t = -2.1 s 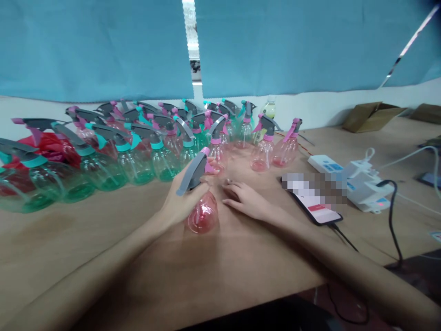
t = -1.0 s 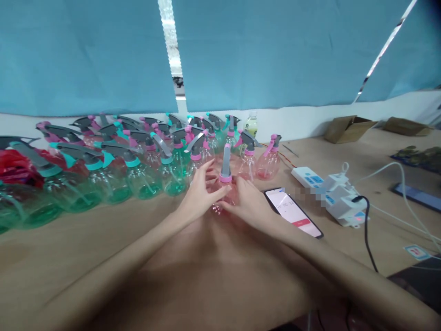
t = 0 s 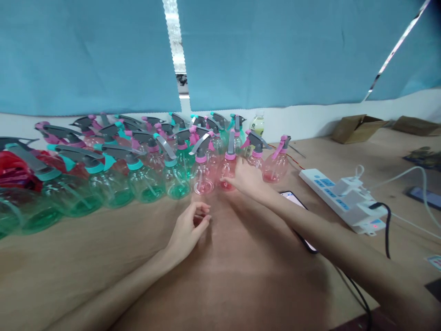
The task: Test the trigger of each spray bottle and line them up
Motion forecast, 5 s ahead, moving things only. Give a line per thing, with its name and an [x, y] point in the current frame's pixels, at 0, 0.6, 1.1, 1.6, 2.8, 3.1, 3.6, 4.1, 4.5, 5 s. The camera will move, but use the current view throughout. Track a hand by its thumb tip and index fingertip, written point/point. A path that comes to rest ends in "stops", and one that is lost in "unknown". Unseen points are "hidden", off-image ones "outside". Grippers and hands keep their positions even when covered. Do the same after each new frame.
pink spray bottle with grey trigger head: [256, 158] [256, 158] [255, 163] [259, 188] [173, 240] [173, 241] [176, 239] stops
left hand: [208, 216]/[209, 211] [221, 209]/[220, 207] [231, 207]/[230, 205] [258, 197]/[240, 172] [185, 215]/[184, 208] [184, 216]/[184, 212] [188, 213]/[192, 198] [189, 213]/[196, 202] [187, 214]/[195, 202] [187, 216]/[193, 209]
right hand: [224, 178]/[236, 163] [259, 170]/[264, 162] [247, 167]/[261, 157] [246, 197]/[261, 183] [209, 253]/[208, 215] [211, 255]/[207, 216] [210, 249]/[207, 216] [209, 244]/[207, 216] stops

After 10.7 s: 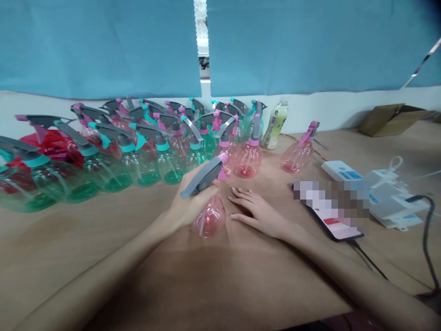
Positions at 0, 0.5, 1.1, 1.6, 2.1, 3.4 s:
pink spray bottle with grey trigger head: [208, 207] [206, 208] [206, 208] [208, 210] [229, 210] [281, 159]
left hand: [215, 186]/[215, 184] [217, 189]/[219, 186] [217, 190]/[217, 186] [220, 188]/[223, 180] [241, 185]/[242, 175] [272, 191]/[272, 169]
right hand: [232, 220]/[227, 199] [232, 219]/[228, 200] [232, 220]/[227, 199] [231, 219]/[227, 199] [256, 245]/[244, 207] [271, 177]/[285, 158]

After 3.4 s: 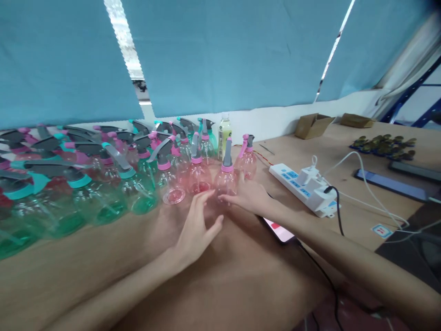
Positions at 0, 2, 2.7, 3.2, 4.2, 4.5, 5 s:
pink spray bottle with grey trigger head: [246, 159] [248, 162] [198, 228] [154, 243] [110, 281] [103, 284] [104, 285]
left hand: [220, 213]/[216, 190] [218, 216]/[217, 209] [194, 211]/[183, 195] [159, 233]/[150, 212] [121, 244]/[131, 220] [121, 245]/[118, 242] [119, 248]/[125, 242]
right hand: [221, 196]/[234, 174] [248, 152]/[250, 151] [188, 221]/[200, 207] [135, 273]/[155, 238] outside/[139, 249] [173, 267]/[179, 231] [169, 271]/[174, 233]

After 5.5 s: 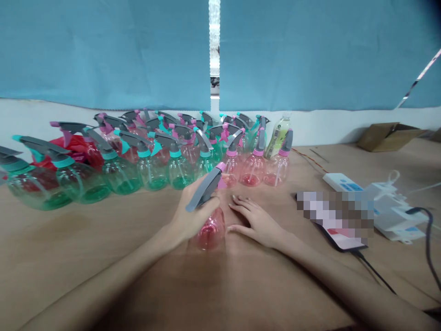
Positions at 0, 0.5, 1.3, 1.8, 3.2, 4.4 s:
left hand: [216, 199]/[215, 197] [216, 199]/[221, 185] [215, 200]/[216, 199] unknown

